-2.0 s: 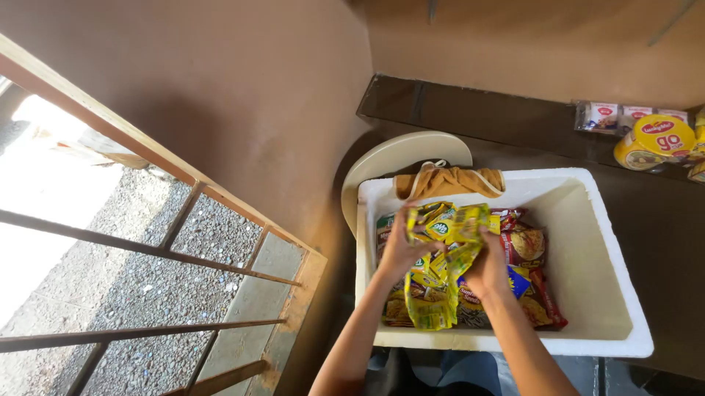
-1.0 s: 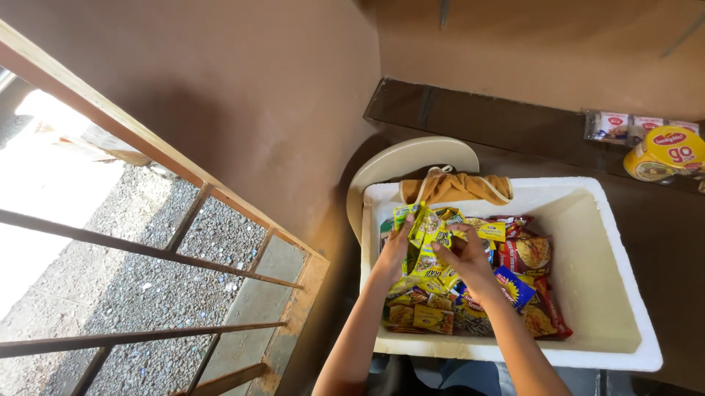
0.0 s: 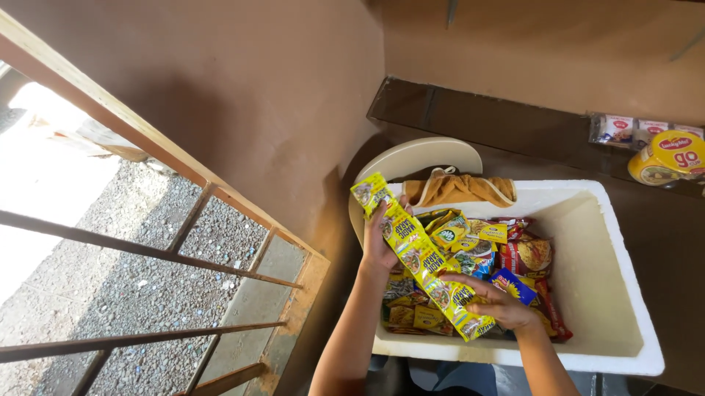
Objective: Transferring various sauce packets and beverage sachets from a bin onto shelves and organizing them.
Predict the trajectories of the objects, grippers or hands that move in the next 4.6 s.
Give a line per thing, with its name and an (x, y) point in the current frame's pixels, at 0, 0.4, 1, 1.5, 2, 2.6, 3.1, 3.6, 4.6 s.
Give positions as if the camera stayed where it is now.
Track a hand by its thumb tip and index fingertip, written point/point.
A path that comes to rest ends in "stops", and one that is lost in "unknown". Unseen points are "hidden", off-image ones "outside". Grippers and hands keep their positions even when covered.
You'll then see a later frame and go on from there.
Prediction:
yellow Magic Sarap sachet strip: (421, 256) (415, 254) (457, 215) (450, 232) (429, 255) (425, 260) (433, 246) stops
yellow Lucky Me Go noodle cup: (668, 157) (668, 157) (668, 157) (668, 157) (668, 157) (668, 157) (680, 164) (670, 162) (481, 226)
left hand: (381, 204)/(391, 198) (391, 194)/(389, 179) (448, 193)/(446, 185) (397, 222)/(390, 209) (407, 252)/(399, 247) (393, 262)/(373, 261) (550, 207)/(545, 204) (596, 176)/(592, 181) (457, 280)/(441, 271)
right hand: (469, 310)/(445, 278) (454, 302)/(452, 269) (432, 244)/(439, 235) (494, 221)/(470, 204) (480, 279)/(482, 251) (485, 290)/(490, 265) (622, 224)/(621, 192) (637, 221)/(629, 189) (460, 265)/(476, 232)

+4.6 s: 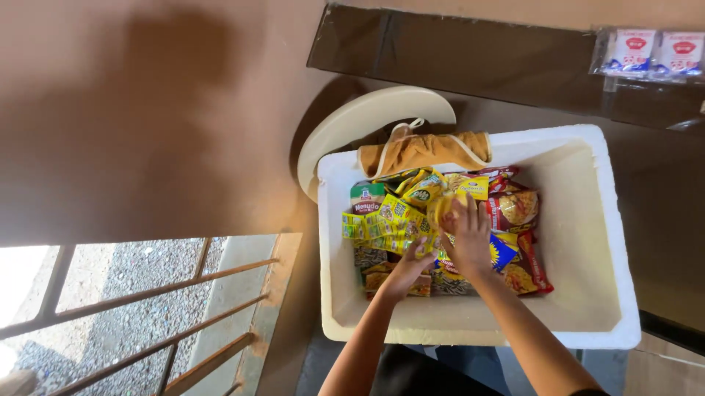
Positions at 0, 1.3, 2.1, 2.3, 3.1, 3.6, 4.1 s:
wrapped three-pack of white packets: (672, 55) (647, 82) (505, 207) (443, 243) hidden hidden hidden
left hand: (436, 253)/(423, 238) (563, 86)/(558, 74) (441, 208)/(430, 185) (404, 243)/(395, 243) (587, 214)/(599, 181) outside outside
right hand: (440, 238)/(457, 202) (587, 179)/(587, 142) (553, 202)/(541, 194) (481, 234)/(480, 227) (585, 215)/(604, 183) outside outside

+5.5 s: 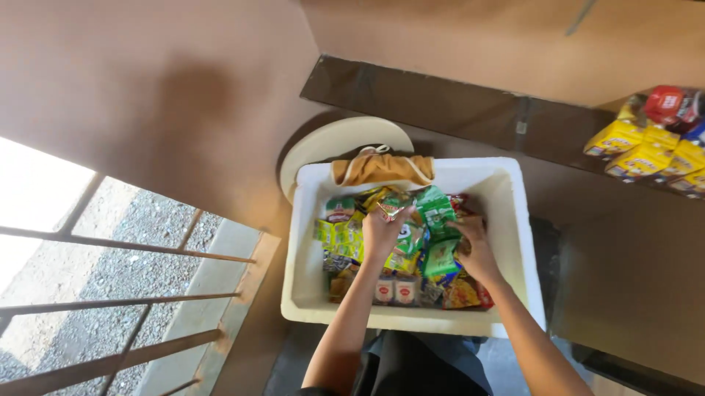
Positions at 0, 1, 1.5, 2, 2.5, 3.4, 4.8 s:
green Milo sachet strip: (427, 229) (370, 214) (397, 177) (392, 174) (404, 195) (404, 218) (450, 242)
left hand: (412, 211)/(404, 217) (373, 225)/(367, 202) (422, 120)/(416, 94) (360, 68)/(374, 67) (397, 250)/(396, 223) (418, 185)/(395, 165) (431, 268)/(419, 248)
right hand: (459, 250)/(450, 223) (407, 179)/(418, 175) (395, 208)/(404, 179) (405, 208)/(405, 196) (432, 144)/(422, 141) (419, 230)/(408, 208) (462, 218)/(463, 204)

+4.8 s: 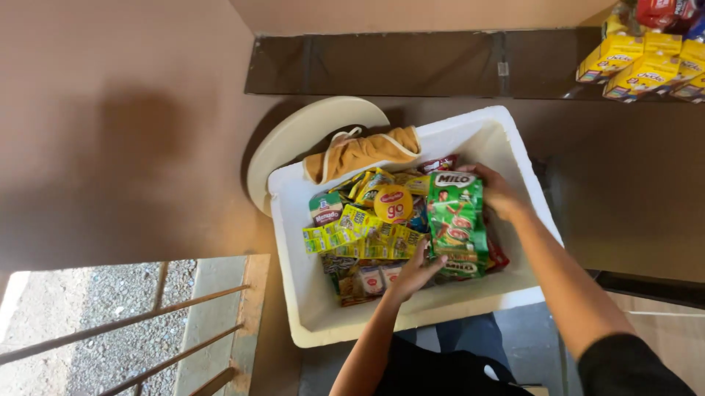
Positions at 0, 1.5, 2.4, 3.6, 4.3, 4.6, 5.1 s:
green Milo sachet strip: (457, 223) (461, 203) stops
small yellow drink carton: (641, 77) (631, 91) (456, 230) (434, 219) stops
small yellow drink carton: (608, 59) (608, 59) (608, 59) (608, 59) (604, 105) (532, 177) (435, 223)
left hand: (444, 255)/(425, 234) (624, 114)/(607, 75) (445, 272)/(433, 259) (589, 123)/(581, 81) (599, 99)/(572, 83) (522, 168)/(505, 162) (438, 278)/(425, 258)
right hand: (462, 193)/(459, 176) (620, 151)/(621, 123) (458, 242)/(459, 210) (607, 151)/(609, 109) (604, 150)/(595, 127) (544, 175)/(536, 160) (440, 227)/(452, 215)

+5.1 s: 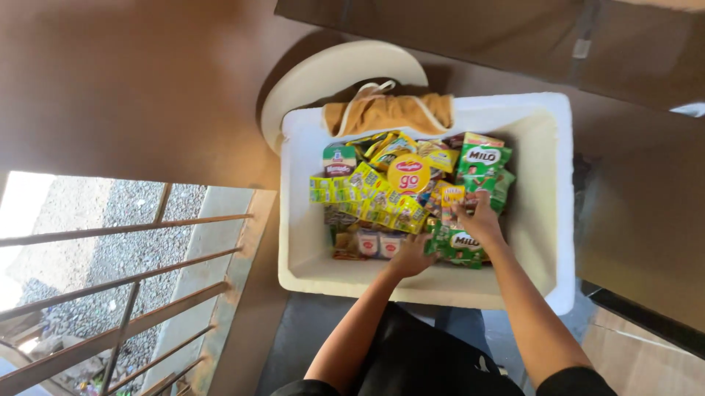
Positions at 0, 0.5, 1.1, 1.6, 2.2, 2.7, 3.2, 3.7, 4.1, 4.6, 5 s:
small yellow drink carton: (452, 201) (435, 199) hidden hidden hidden (456, 197) stops
small yellow drink carton: outside outside outside outside (551, 185) hidden hidden hidden hidden hidden hidden
small yellow drink carton: outside outside outside outside outside outside outside outside outside outside (479, 217)
left hand: (438, 255)/(430, 233) (437, 236)/(428, 206) outside outside (541, 167)/(521, 136) (430, 239)/(428, 216) (454, 222)/(453, 191) (670, 163)/outside outside (685, 158)/(693, 111) (447, 251)/(434, 219)
right hand: (456, 206)/(472, 196) (452, 226)/(442, 199) outside outside (547, 189)/(558, 162) (466, 206)/(475, 198) (462, 218)/(461, 187) (693, 195)/outside outside (677, 190)/outside (472, 224)/(488, 207)

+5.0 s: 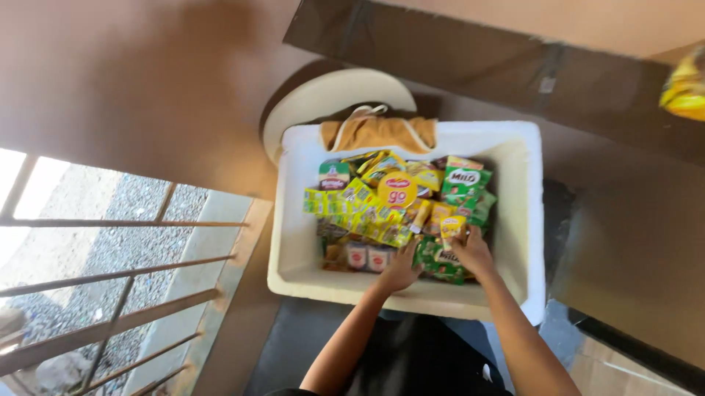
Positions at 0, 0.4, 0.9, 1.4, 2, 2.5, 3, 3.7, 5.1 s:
small yellow drink carton: outside outside outside outside outside (598, 212) (474, 215) (455, 217) (455, 217)
left hand: (426, 264)/(416, 234) (414, 265)/(409, 232) (424, 252)/(421, 221) (619, 217)/(638, 170) outside (590, 217)/(562, 183) (436, 253)/(429, 228) (437, 238)/(421, 217) (421, 258)/(422, 222)
right hand: (449, 239)/(465, 224) (430, 223)/(446, 202) (434, 234)/(426, 207) (636, 225)/(664, 191) (692, 225)/outside (577, 231)/(584, 196) (472, 223)/(491, 204) (448, 257)/(440, 237) (452, 252)/(460, 223)

